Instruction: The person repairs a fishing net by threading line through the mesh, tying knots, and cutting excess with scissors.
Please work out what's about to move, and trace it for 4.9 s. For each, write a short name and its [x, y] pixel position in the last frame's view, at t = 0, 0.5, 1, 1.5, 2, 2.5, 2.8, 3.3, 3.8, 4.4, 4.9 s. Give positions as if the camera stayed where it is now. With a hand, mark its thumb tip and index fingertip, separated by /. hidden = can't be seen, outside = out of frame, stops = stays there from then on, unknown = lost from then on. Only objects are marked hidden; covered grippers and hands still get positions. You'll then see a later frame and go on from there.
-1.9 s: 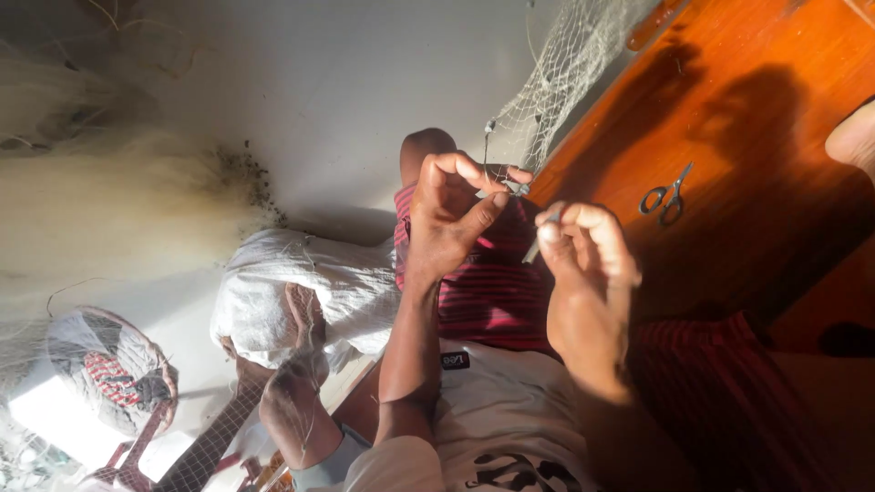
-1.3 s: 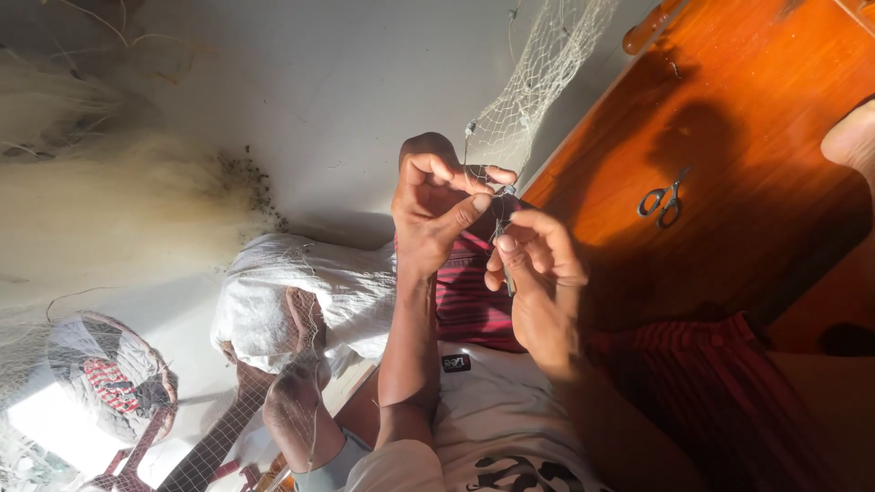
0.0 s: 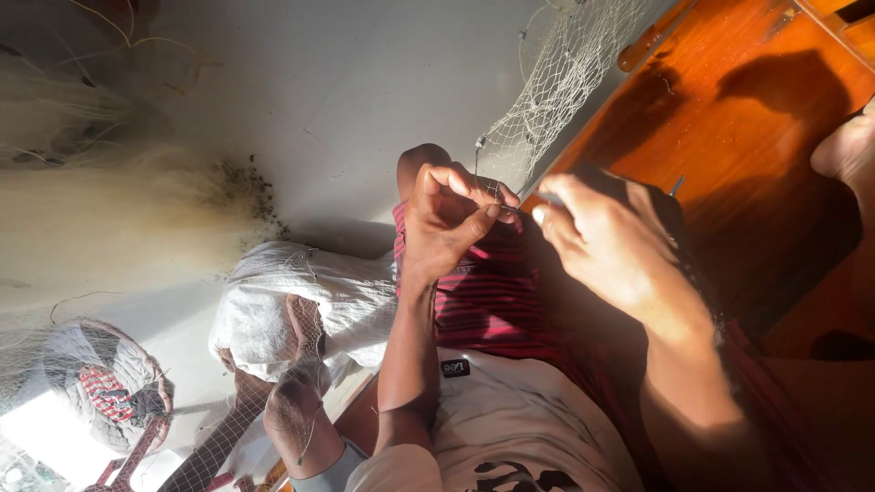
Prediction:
white fishing net with small weights: [551, 93] [538, 92] [524, 86] [531, 86] [528, 81] [523, 81] [528, 88] [547, 94] [543, 84] [531, 83] [531, 81]
small metal netting tool: [566, 212] [581, 199] [523, 201] [522, 196] [562, 174] [552, 189] [523, 193] [513, 180] [512, 178] [543, 165] [497, 188]
left hand: [496, 214]/[465, 192] [483, 208]/[448, 192] [481, 208]/[443, 191] [476, 203]/[443, 185] [473, 199]/[440, 185] [469, 184]/[437, 173] [474, 181]/[448, 162] [479, 191]/[458, 170] [453, 177]/[453, 168] [473, 179]/[449, 163] [479, 175]/[457, 164]
right hand: [548, 209]/[552, 198] [557, 219]/[562, 239] [512, 215]/[531, 234] [516, 206]/[529, 223] [550, 185]/[554, 206] [530, 193]/[524, 190] [500, 196]/[504, 207] [510, 178]/[509, 187] [505, 179]/[505, 186] [525, 171]/[525, 169] [504, 201]/[506, 167]

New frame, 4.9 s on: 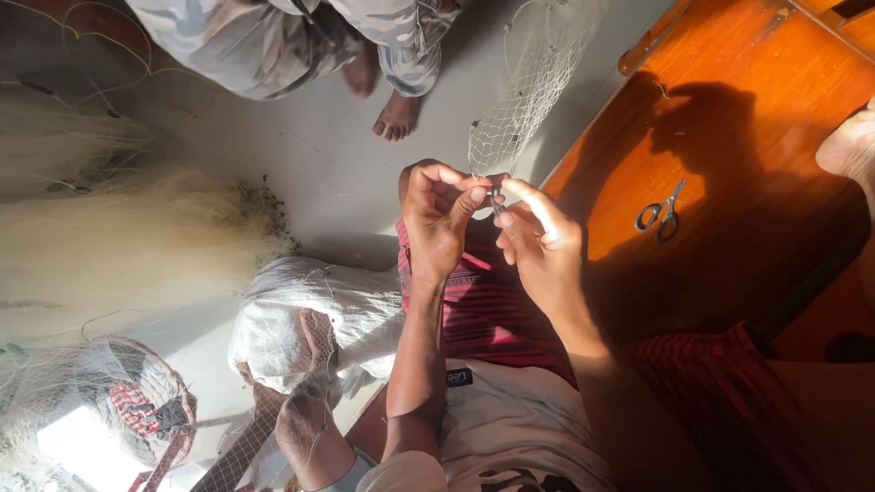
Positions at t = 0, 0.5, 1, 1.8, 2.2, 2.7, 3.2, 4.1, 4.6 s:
white fishing net with small weights: [528, 98] [544, 100] [553, 100] [557, 87] [550, 87] [571, 96] [574, 97] [549, 101] [531, 100]
small metal netting tool: [496, 202] [498, 195] [507, 213] [583, 230] [520, 209] [554, 214] [618, 223] hidden hidden
left hand: [479, 189]/[457, 179] [490, 190]/[458, 177] [501, 190]/[469, 170] [507, 206]/[478, 179] [502, 202]/[474, 182] [506, 203]/[473, 181] [505, 211]/[470, 191] [489, 209]/[444, 197] [484, 202]/[457, 201]
right hand: [503, 215]/[504, 182] [506, 194]/[501, 172] [512, 180]/[509, 165] [628, 182]/[611, 174] [519, 207]/[537, 172] [570, 204]/[569, 180] [674, 198]/[653, 169] [560, 225]/[560, 230] [558, 220]/[555, 226]

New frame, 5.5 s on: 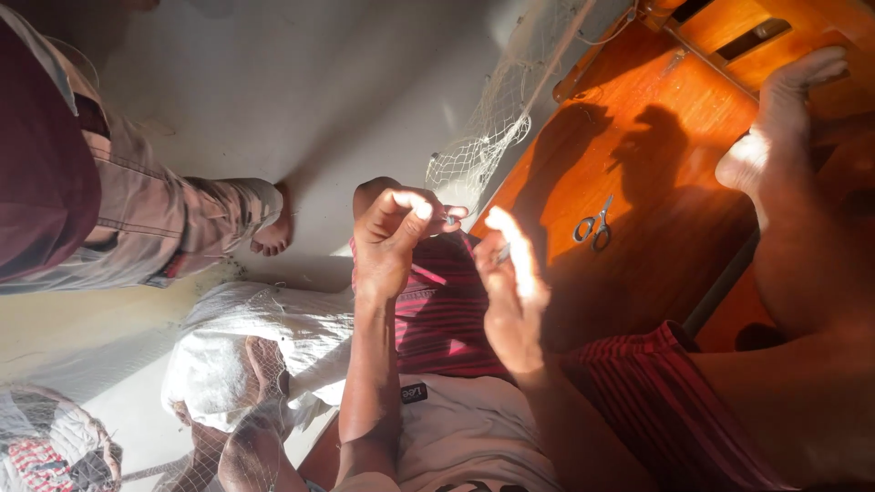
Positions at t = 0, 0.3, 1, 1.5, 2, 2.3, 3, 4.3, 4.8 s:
white fishing net with small weights: [492, 130] [496, 134] [502, 125] [505, 118] [484, 124] [489, 134] [489, 131] [497, 136] [500, 137]
small metal netting tool: [502, 253] hidden hidden hidden hidden [554, 217] [477, 240] [486, 226] [496, 236]
left hand: [428, 205]/[431, 210] [427, 205]/[430, 206] [438, 214]/[436, 211] [451, 232]/[440, 215] [441, 228]/[429, 221] [453, 249]/[435, 224] [450, 243]/[435, 211] [460, 244]/[449, 213] [462, 247]/[453, 219]
right hand: [487, 257]/[489, 219] [484, 222]/[461, 205] [469, 218]/[458, 215] [443, 236]/[428, 227] [529, 241]/[540, 204] [548, 233]/[544, 221] [445, 234]/[448, 228] [471, 227]/[465, 239] [483, 248]/[481, 263]

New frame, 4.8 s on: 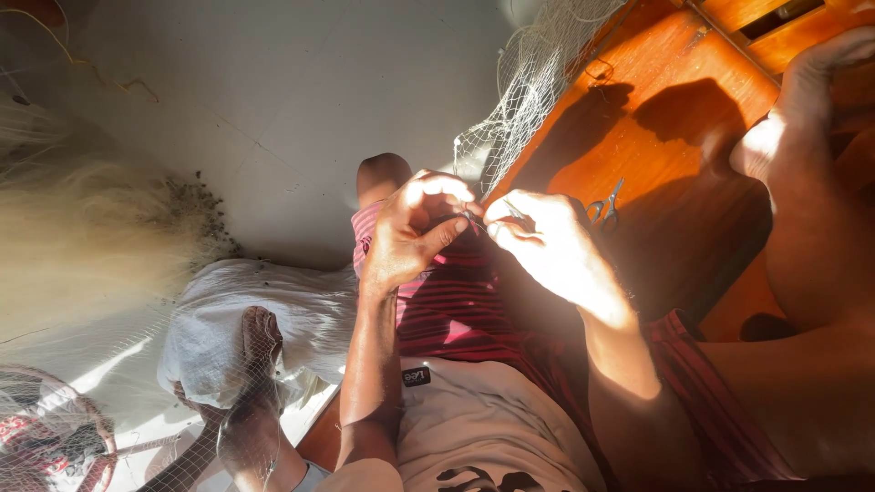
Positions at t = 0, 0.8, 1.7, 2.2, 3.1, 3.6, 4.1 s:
small metal netting tool: [517, 213] [531, 205] [552, 207] hidden hidden hidden [494, 226]
right hand: [502, 225]/[499, 241] [510, 222]/[508, 222] [538, 216]/[522, 192] [498, 212]/[476, 213] [453, 214]/[449, 200] [490, 269]/[480, 267] [500, 232]/[507, 200]

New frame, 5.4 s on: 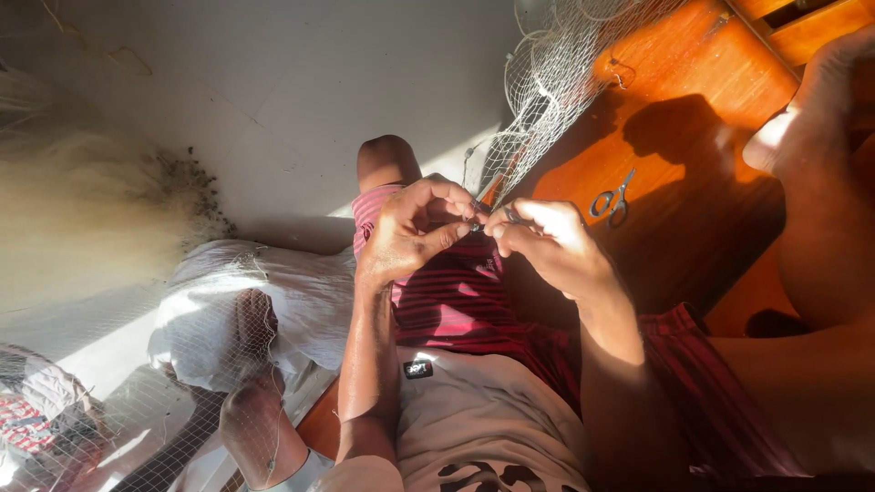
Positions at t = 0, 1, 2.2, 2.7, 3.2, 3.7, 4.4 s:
white fishing net with small weights: [547, 102] [542, 99] [532, 89] [530, 88] [532, 88] [533, 103] [539, 102]
left hand: [474, 230]/[473, 203] [462, 224]/[460, 195] [450, 193]/[453, 192] [451, 195]/[454, 198] [464, 208]/[465, 211] [457, 205]/[464, 207] [465, 226]/[458, 209]
right hand: [494, 234]/[493, 244] [515, 227]/[497, 218] [494, 188]/[477, 190] [466, 189]/[472, 201] [474, 216]/[453, 227] [391, 335]/[379, 340] [488, 274]/[477, 269]

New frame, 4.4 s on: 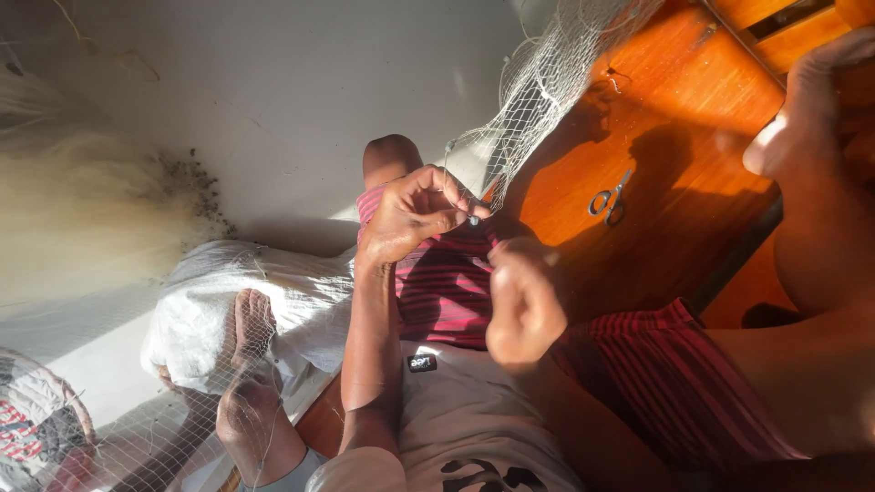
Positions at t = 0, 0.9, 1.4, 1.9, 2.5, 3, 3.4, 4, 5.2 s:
white fishing net with small weights: [540, 98] [547, 104] [545, 110] [549, 116] [547, 117] [546, 122] [549, 113] [542, 119] [542, 125]
small metal netting tool: hidden [491, 211] hidden hidden [538, 258] [504, 253] [503, 255] [507, 255] [516, 249]
left hand: [467, 221]/[460, 204] [466, 227]/[465, 206] [466, 231]/[469, 211] [469, 231]/[473, 218] [470, 222]/[469, 217] [476, 230]/[475, 218] [477, 235]/[475, 214] [478, 228]/[472, 222] [474, 238]/[473, 235]
right hand: [493, 265]/[481, 261] [508, 227]/[493, 210] [493, 226]/[485, 223] [489, 261]/[476, 248] [528, 271]/[518, 248] [480, 257]/[480, 244] [478, 258]/[476, 253] [484, 256]/[480, 252] [492, 247]/[491, 250]

